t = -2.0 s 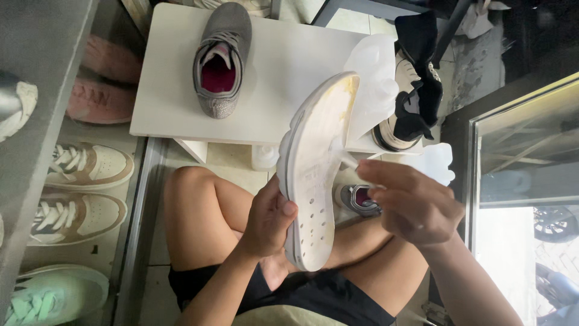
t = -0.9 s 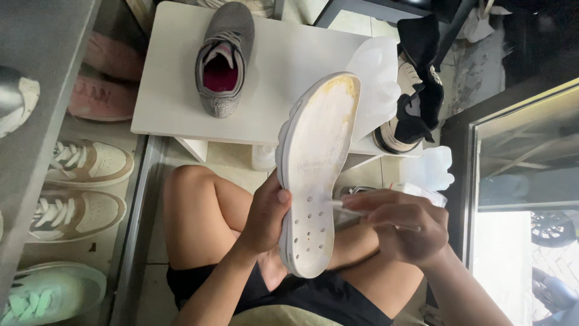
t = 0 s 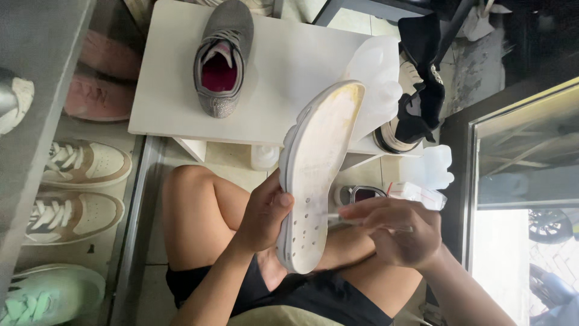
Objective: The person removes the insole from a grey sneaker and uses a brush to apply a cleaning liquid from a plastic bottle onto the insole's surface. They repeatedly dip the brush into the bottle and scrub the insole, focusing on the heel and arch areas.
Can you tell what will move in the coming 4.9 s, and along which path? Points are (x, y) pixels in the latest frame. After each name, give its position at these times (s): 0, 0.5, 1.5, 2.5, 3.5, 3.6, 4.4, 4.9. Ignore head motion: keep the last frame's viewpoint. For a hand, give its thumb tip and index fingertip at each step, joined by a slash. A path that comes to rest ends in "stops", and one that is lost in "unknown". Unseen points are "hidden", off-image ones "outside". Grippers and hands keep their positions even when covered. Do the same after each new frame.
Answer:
left hand: (294, 196)/(309, 184) (301, 209)/(317, 193) (305, 214)/(316, 213) (296, 209)/(305, 206) (268, 196)/(289, 162) (266, 195)/(289, 163) (246, 175)/(297, 167) (246, 168)/(299, 160)
right hand: (366, 223)/(365, 228) (411, 167)/(408, 185) (426, 175)/(422, 172) (380, 222)/(377, 226) (447, 84)/(488, 62) (435, 71)/(462, 55) (400, 86)/(398, 90) (448, 60)/(445, 62)

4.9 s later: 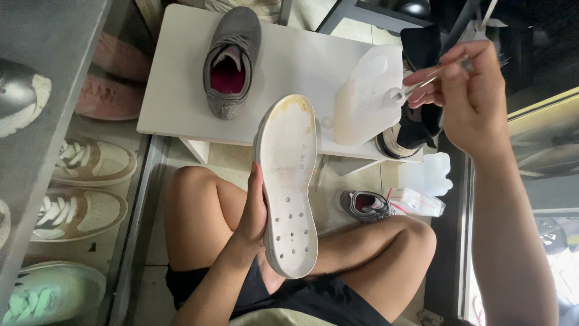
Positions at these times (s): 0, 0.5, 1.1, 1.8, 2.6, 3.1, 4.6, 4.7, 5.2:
left hand: (256, 167)/(306, 161) (259, 167)/(312, 161) (260, 167)/(310, 160) (283, 171)/(311, 164) (297, 193)/(333, 181) (291, 197)/(331, 186) (306, 211)/(339, 192) (301, 206)/(332, 188) (306, 211)/(335, 189)
right hand: (453, 68)/(450, 70) (463, 66)/(474, 66) (444, 83)/(436, 92) (434, 95)/(423, 114) (389, 146)/(407, 152) (382, 158)/(395, 165) (410, 179)/(421, 177) (405, 184)/(412, 182) (406, 174)/(410, 170)

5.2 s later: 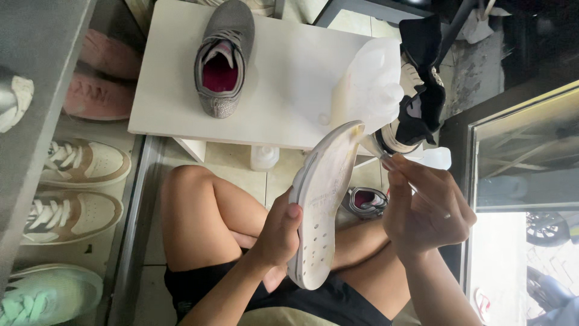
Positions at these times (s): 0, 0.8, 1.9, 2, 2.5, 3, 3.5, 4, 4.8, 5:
left hand: (299, 213)/(331, 187) (302, 214)/(334, 193) (301, 204)/(328, 185) (303, 204)/(331, 187) (296, 197)/(328, 201) (301, 202)/(331, 192) (294, 199)/(320, 181) (301, 202)/(330, 193) (295, 196)/(323, 188) (302, 198)/(332, 188)
right hand: (402, 173)/(406, 168) (384, 191)/(409, 192) (406, 156)/(403, 159) (396, 159)/(398, 160) (389, 154)/(391, 159) (392, 167)/(392, 166) (391, 168)/(388, 172) (381, 182)/(377, 193) (391, 164)/(390, 170) (390, 176)/(386, 183)

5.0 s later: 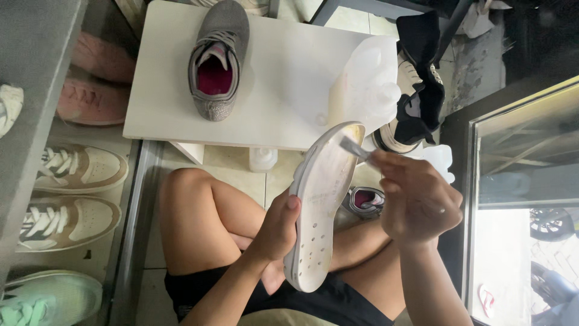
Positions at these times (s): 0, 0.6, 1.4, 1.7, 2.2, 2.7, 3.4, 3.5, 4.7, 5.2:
left hand: (297, 201)/(329, 190) (293, 192)/(327, 199) (285, 194)/(314, 188) (300, 206)/(328, 196) (285, 189)/(311, 182) (277, 189)/(309, 191) (280, 189)/(308, 198) (280, 190)/(308, 196) (277, 187)/(313, 180) (286, 183)/(321, 186)
right hand: (386, 178)/(382, 186) (381, 166)/(373, 177) (369, 198)/(361, 203) (411, 167)/(394, 178) (405, 184)/(416, 178) (453, 76)/(452, 73) (397, 84)/(394, 90) (396, 86)/(394, 91) (442, 77)/(443, 77) (434, 78)/(422, 90)

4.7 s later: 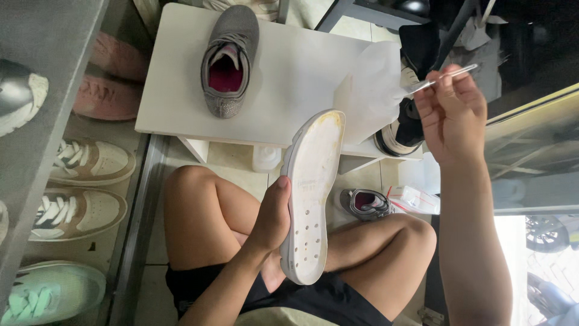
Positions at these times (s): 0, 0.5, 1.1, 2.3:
left hand: (287, 181)/(319, 176) (297, 176)/(328, 182) (290, 178)/(331, 174) (292, 184)/(332, 185)
right hand: (444, 81)/(445, 81) (436, 83)/(424, 94) (388, 131)/(398, 120) (356, 149)/(372, 137)

